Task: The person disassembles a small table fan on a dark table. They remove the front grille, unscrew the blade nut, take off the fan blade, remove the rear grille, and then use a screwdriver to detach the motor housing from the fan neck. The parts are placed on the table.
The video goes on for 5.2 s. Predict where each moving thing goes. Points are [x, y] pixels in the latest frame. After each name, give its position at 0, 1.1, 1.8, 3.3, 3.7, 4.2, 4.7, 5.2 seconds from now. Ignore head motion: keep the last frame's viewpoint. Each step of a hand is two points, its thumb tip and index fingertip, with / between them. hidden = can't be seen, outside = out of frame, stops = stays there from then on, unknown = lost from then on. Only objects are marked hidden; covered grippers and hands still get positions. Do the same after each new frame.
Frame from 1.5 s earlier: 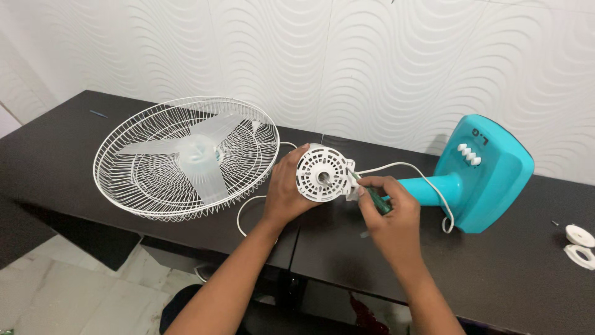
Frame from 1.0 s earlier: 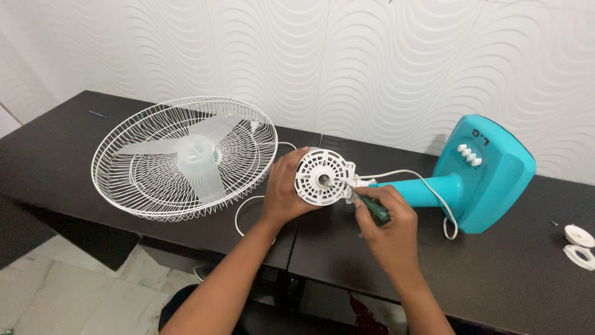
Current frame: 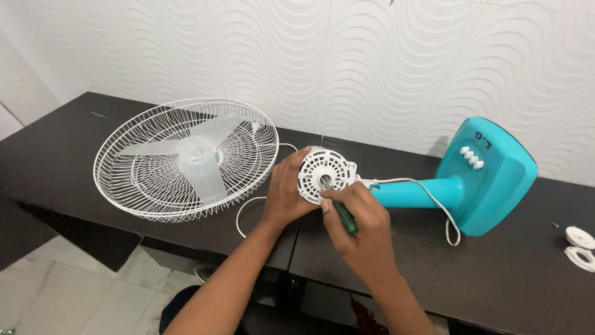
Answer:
teal table fan body with white motor: [421, 194] [419, 187] [402, 172] stops
left hand: [331, 198]/[307, 148] [327, 189]/[307, 149] [326, 190]/[304, 150] [316, 185]/[307, 151] [323, 189]/[307, 152] stops
right hand: [327, 204]/[325, 193] [326, 198]/[323, 187] [326, 198]/[322, 186] [311, 200]/[323, 208] [318, 200]/[325, 201] [317, 201]/[324, 198] [322, 204]/[320, 189] [326, 208]/[322, 191]

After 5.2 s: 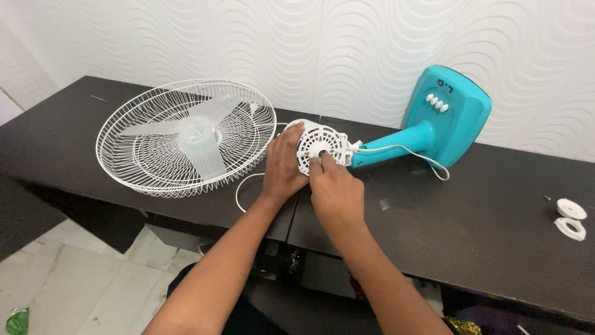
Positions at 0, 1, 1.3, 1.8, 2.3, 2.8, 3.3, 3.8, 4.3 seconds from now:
right hand: [320, 179]/[316, 164] [308, 171]/[316, 171] [319, 180]/[315, 167] [314, 175]/[316, 172] [309, 171]/[318, 168] [319, 176]/[318, 165] [314, 177]/[318, 173] [314, 178]/[317, 162] [321, 180]/[318, 166]

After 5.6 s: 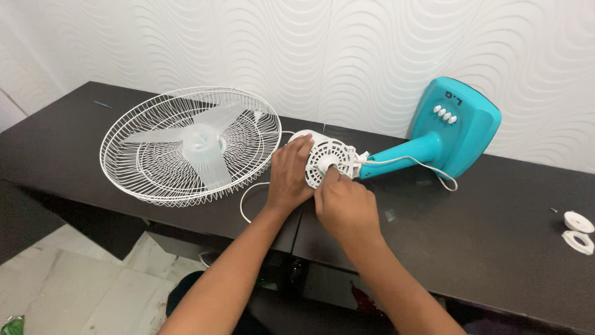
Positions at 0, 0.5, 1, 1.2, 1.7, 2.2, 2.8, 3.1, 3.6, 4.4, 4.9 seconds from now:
green screwdriver: hidden hidden hidden hidden hidden [333, 172] [319, 176] [318, 174] [338, 196] [337, 197] [334, 190]
right hand: [321, 182]/[333, 182] [332, 193]/[332, 178] [329, 192]/[329, 180] [324, 183]/[333, 185] [325, 186]/[334, 181] [338, 181]/[342, 173] [321, 182]/[321, 171] [317, 178]/[323, 174] [334, 198]/[338, 190] [333, 201]/[334, 188] [336, 202]/[335, 187]

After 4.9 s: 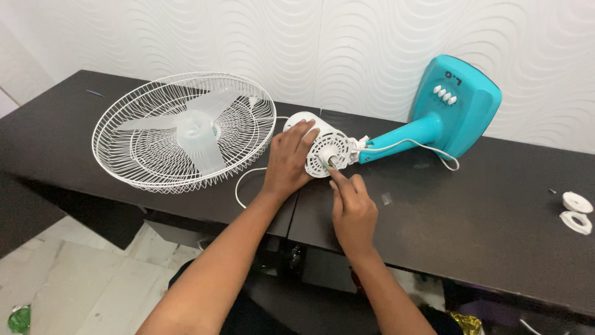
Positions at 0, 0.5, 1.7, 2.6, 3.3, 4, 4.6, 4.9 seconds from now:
green screwdriver: [331, 173] [332, 167] hidden [339, 167] [336, 166] [340, 168] [343, 146] [334, 149]
right hand: [333, 186]/[332, 170] [333, 170]/[337, 168] [334, 173]/[325, 159] [334, 166]/[337, 159] [329, 171]/[332, 158] [335, 170]/[334, 162] [338, 164]/[330, 153] [318, 165]/[324, 157]

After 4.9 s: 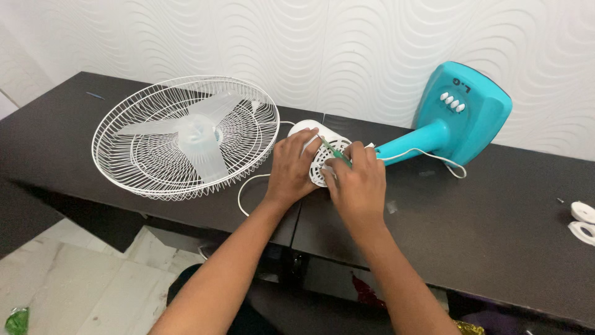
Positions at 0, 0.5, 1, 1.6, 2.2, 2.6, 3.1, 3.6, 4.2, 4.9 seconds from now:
green screwdriver: [340, 156] [337, 161] [336, 155] [345, 182] [345, 184] [345, 185] [340, 176] [347, 177] [352, 169] [340, 161]
right hand: [323, 173]/[330, 165] [319, 171]/[324, 164] [322, 170]/[328, 165] [341, 186]/[339, 173] [338, 184]/[339, 173] [338, 185]/[337, 172] [337, 183]/[336, 169] [341, 182]/[341, 170] [353, 172]/[350, 161] [319, 172]/[326, 165]

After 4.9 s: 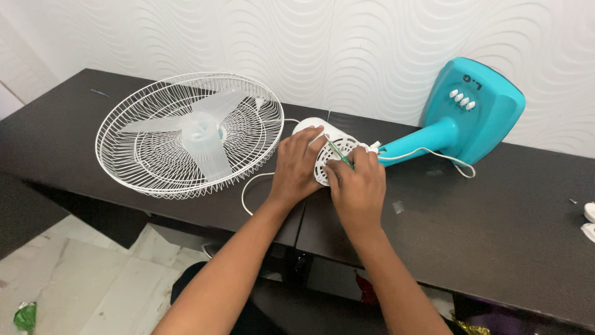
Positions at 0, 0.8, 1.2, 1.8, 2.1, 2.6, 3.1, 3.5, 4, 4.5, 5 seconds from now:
green screwdriver: [345, 159] [340, 150] [342, 149] [525, 179] [501, 208] [493, 202] [492, 202] [492, 202] [495, 204] [498, 203] outside
small metal screw: hidden hidden hidden [492, 188] [477, 222] [471, 215] [470, 216] [473, 215] [479, 215] [475, 213] [467, 203]
left hand: [334, 170]/[324, 134] [329, 167]/[326, 136] [332, 169]/[325, 136] [336, 171]/[324, 132] [338, 172]/[325, 133] [318, 165]/[323, 125] [299, 157]/[313, 118] [409, 185]/[426, 170] [475, 222]/[477, 211] [472, 214]/[467, 210] [464, 206]/[459, 203]
right hand: [324, 169]/[330, 163] [325, 169]/[335, 162] [329, 171]/[337, 164] [493, 193]/[500, 196] [480, 229]/[490, 226] [474, 221]/[483, 218] [472, 222]/[482, 220] [476, 220]/[482, 217] [479, 222]/[481, 218] [483, 215]/[481, 208] [574, 196]/outside

